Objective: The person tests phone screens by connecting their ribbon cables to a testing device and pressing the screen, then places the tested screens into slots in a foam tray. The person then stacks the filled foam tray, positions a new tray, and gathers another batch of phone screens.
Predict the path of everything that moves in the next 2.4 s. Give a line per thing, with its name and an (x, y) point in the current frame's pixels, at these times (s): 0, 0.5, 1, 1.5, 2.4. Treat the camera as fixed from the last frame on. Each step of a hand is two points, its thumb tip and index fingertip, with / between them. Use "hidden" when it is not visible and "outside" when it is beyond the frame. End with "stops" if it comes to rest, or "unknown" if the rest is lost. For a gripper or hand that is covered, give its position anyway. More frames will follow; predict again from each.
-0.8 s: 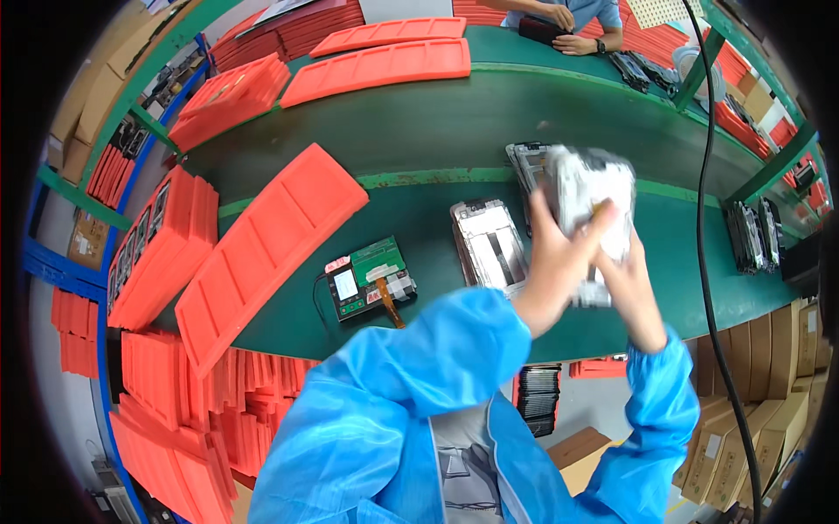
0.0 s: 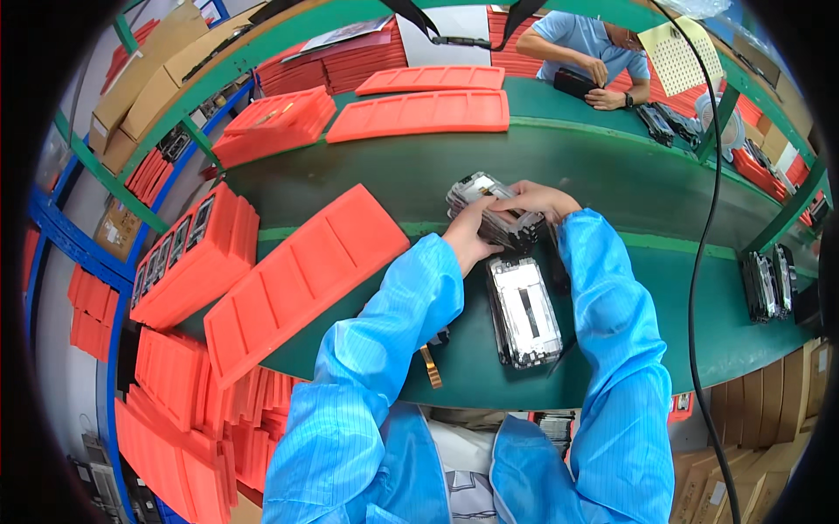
stack of phone screens: (496, 211) (493, 223) (498, 226) (495, 228) (499, 240)
left hand: (494, 194)/(500, 200) (480, 210)/(493, 212) (470, 230)/(482, 240) (374, 323)/(391, 312) (367, 337)/(379, 326)
right hand: (492, 204)/(499, 211) (494, 224)/(490, 222) (503, 229)/(486, 221) (482, 237)/(485, 188) (481, 238)/(493, 217)

